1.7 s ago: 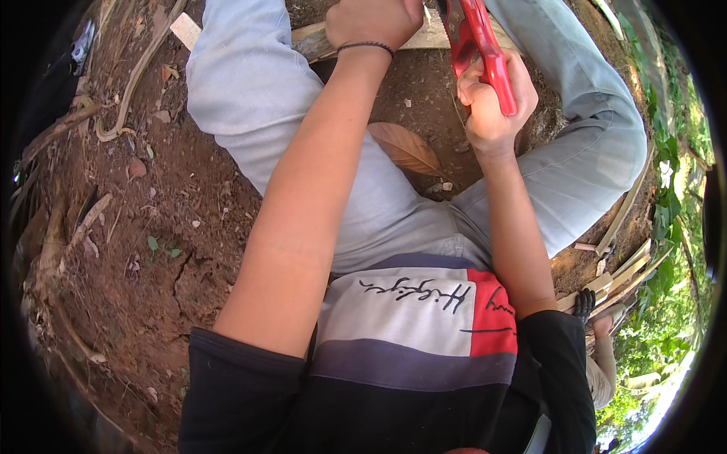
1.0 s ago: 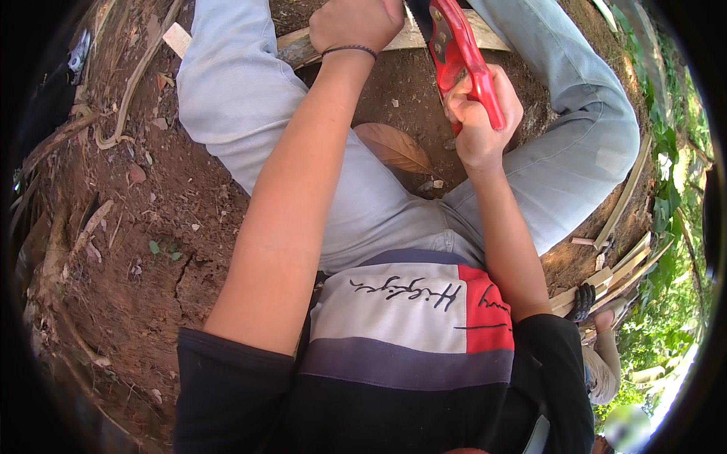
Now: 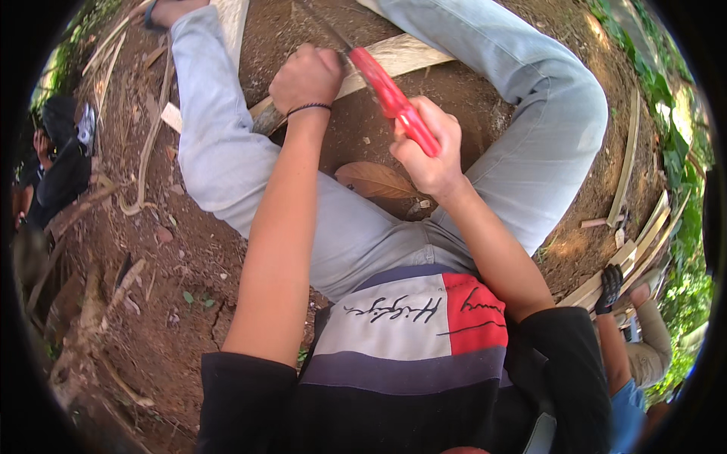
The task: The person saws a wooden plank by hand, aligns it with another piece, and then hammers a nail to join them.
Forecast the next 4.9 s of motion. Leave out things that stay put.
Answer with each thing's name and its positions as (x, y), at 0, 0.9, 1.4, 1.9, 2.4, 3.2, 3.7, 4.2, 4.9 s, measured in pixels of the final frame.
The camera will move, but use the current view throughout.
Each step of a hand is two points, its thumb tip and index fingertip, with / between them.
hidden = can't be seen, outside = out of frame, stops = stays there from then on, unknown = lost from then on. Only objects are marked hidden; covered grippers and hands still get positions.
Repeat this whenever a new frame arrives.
hand saw with red handle and blue blade: (363, 62) (387, 109) (385, 96) (381, 89) (374, 85) (383, 105) (377, 105) (375, 100) (512, 68)
right hand: (401, 141)/(402, 131) (428, 192)/(430, 183) (423, 191)/(423, 177) (424, 174)/(423, 163) (416, 169)/(417, 161) (427, 193)/(428, 183) (422, 189)/(424, 183) (422, 194)/(415, 181) (523, 184)/(534, 151)

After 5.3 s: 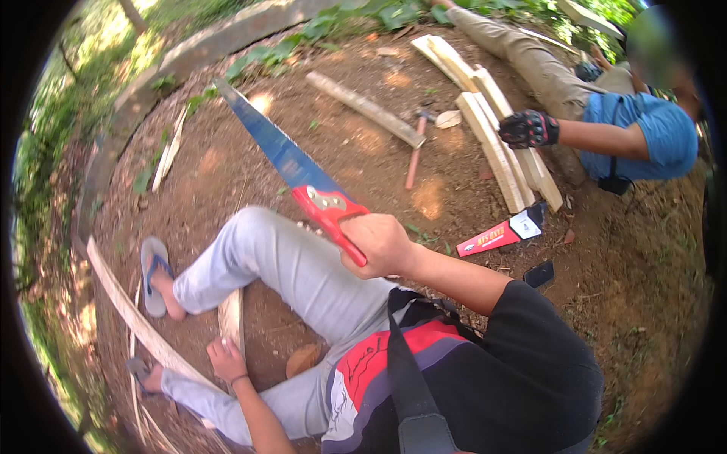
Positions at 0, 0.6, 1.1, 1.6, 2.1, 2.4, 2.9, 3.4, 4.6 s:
hand saw with red handle and blue blade: (298, 170) (376, 200) (391, 190) stops
short notched wooden piece: (227, 380) (220, 341) stops
left hand: (228, 341)/(220, 339) (224, 337)/(216, 335) (223, 335)/(215, 335) (222, 334)/(214, 335) (222, 336)/(215, 336) (223, 334)/(217, 334) (219, 333)/(217, 337) (219, 331)/(217, 338) (216, 328)/(217, 338)
right hand: (347, 247)/(348, 237) (414, 268)/(410, 254) (455, 219)/(453, 209) (596, 111)/(612, 110) (363, 284)/(349, 257) (337, 311)/(313, 266) (334, 312)/(313, 267) unknown

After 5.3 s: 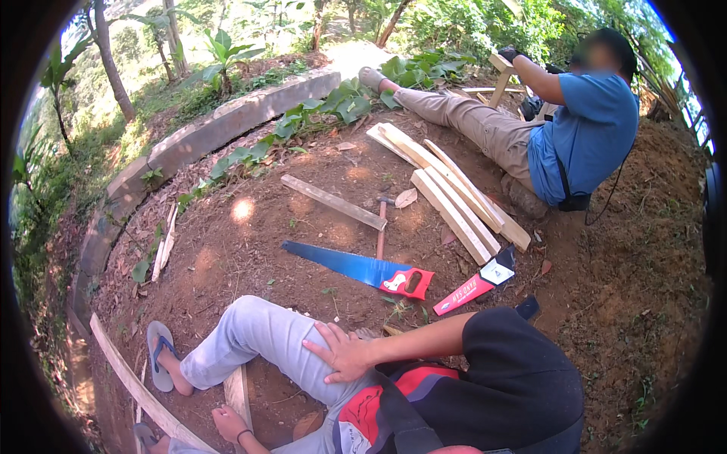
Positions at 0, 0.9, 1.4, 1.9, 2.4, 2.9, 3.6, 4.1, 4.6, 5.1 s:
short notched wooden piece: (228, 415) (241, 439) (241, 439) (241, 439) (241, 439) (241, 439) (241, 439) outside (269, 427) (223, 405)
left hand: (223, 407)/(225, 415) (346, 414)/(344, 411) (355, 396)/(353, 392) (345, 399)/(335, 400) (333, 399)/(321, 402) (332, 399)/(320, 400) (246, 446)/(246, 445) outside unknown
right hand: (329, 379)/(303, 342) (334, 376)/(312, 334) (342, 360)/(318, 321) (336, 370)/(313, 329) (333, 378)/(309, 338) (329, 309)/(323, 298) (297, 296)/(290, 295) (250, 430)/(237, 433) (294, 400)/(275, 396) (311, 436)/(281, 406)

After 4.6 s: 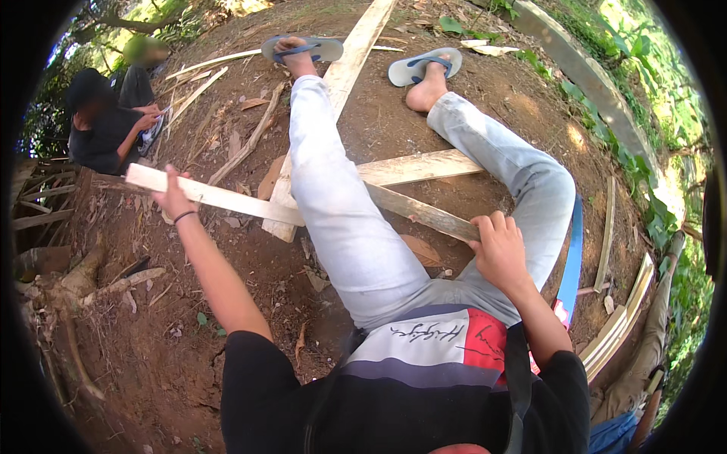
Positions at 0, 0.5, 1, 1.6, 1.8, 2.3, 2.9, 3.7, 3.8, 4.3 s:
short notched wooden piece: (423, 213) (476, 168) (454, 181) (443, 185) (441, 193) (438, 192) (476, 233) (484, 217) stops
wooden batten with orange-brown cut end: (216, 197) (211, 148) (350, 183) (378, 198) (381, 196) (333, 203) (356, 184) (384, 150) (381, 150) (405, 160)
left hand: (171, 165)/(161, 175) (228, 150)/(204, 99) (391, 253)/(389, 108) (409, 243)/(408, 139) (410, 235)/(421, 149) (400, 221)/(431, 157) (434, 197)/(462, 133) (460, 174)/(482, 112) (459, 174)/(480, 111) (444, 179)/(454, 113)
right hand: (475, 244)/(479, 223) (473, 285)/(486, 238) (427, 229)/(443, 208) (425, 225)/(443, 204) (426, 223)/(445, 201) (424, 224)/(442, 198) (474, 192)/(480, 134) (503, 159)/(506, 130) (503, 159)/(507, 130) (488, 166)/(489, 135)

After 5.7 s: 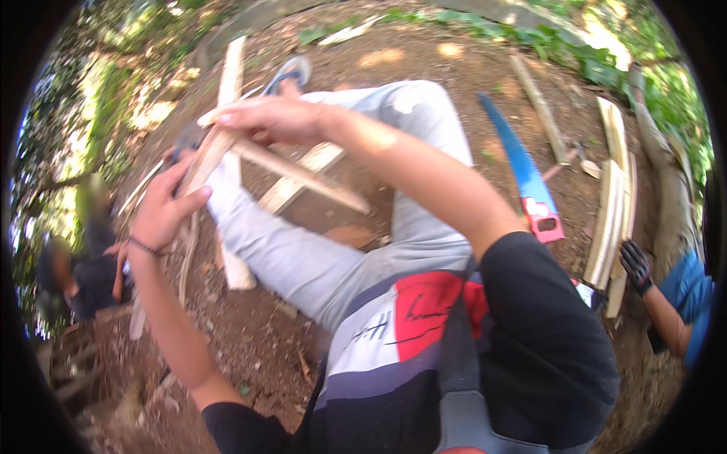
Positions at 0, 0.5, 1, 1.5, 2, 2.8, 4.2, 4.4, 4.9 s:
short notched wooden piece: (298, 173) (310, 175) (296, 199) (290, 199) (263, 226) (256, 240) (252, 185) stops
wooden batten with orange-brown cut end: (187, 187) (215, 161) (184, 193) (181, 187) (159, 230) (206, 209) (213, 221) (145, 215) (179, 198)
long wooden batten with bark edge: (541, 109) (531, 95) (535, 93) (525, 125) (374, 236) (387, 129) (534, 132) (476, 116) (221, 184)
left hand: (209, 191)/(207, 155) (249, 170)/(239, 119) (276, 147)/(271, 101) (253, 148)/(246, 100) (226, 173)/(215, 129) (228, 215)/(203, 180) (222, 203)/(205, 176) (130, 201)/(118, 170) (128, 135)/(132, 118)
right hand: (224, 121)/(213, 124) (540, 128)/(559, 129) (546, 102)/(530, 105) (466, 185)/(453, 160) (372, 293)/(348, 224) (347, 140)/(350, 73) (633, 94)/(606, 66) (500, 31)/(462, 9) (150, 165)/(169, 128)

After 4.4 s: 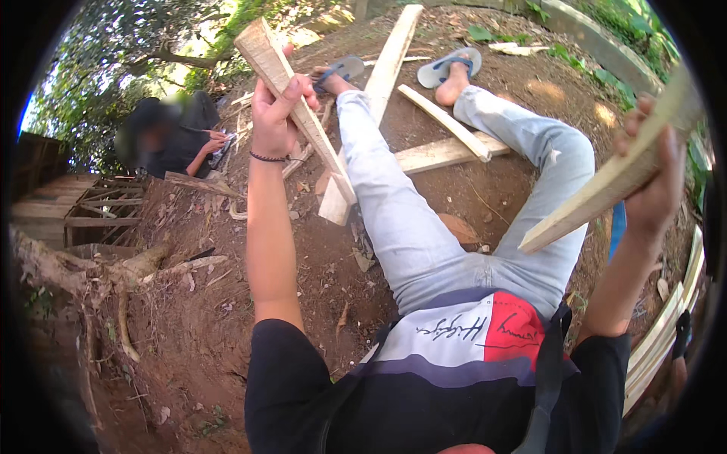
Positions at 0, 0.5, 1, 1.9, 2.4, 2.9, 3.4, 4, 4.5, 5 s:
short notched wooden piece: (445, 123) (445, 123) (445, 123) (445, 123) (448, 113) (455, 126) (448, 162) (453, 164) (429, 183) (421, 192)
wooden batten with orange-brown cut end: (298, 108) (353, 109) (352, 104) (274, 197) (259, 233) (269, 188) (347, 143) (386, 165) (370, 170) (369, 190)
long wooden batten with bark edge: (613, 179) (396, 117) (452, 107) (254, 102) (276, 218) (331, 240) stops
left hand: (293, 87)/(287, 57) (335, 29)/(340, 18) (327, 66)/(320, 44) (321, 216)/(291, 175) (277, 236)/(258, 219) (290, 174)/(276, 145) (381, 158)/(357, 98) (408, 182)/(399, 121) (396, 192)/(393, 130) (392, 213)/(389, 149)
right hand: (659, 125)/(639, 91) (349, 64)/(367, 47) (420, 101)/(436, 70) (249, 119)/(278, 84) (459, 139)/(474, 128) (457, 192)/(452, 169) (427, 163)/(434, 134) (431, 176)/(448, 154) (418, 196)/(436, 161) (425, 220)/(438, 178)

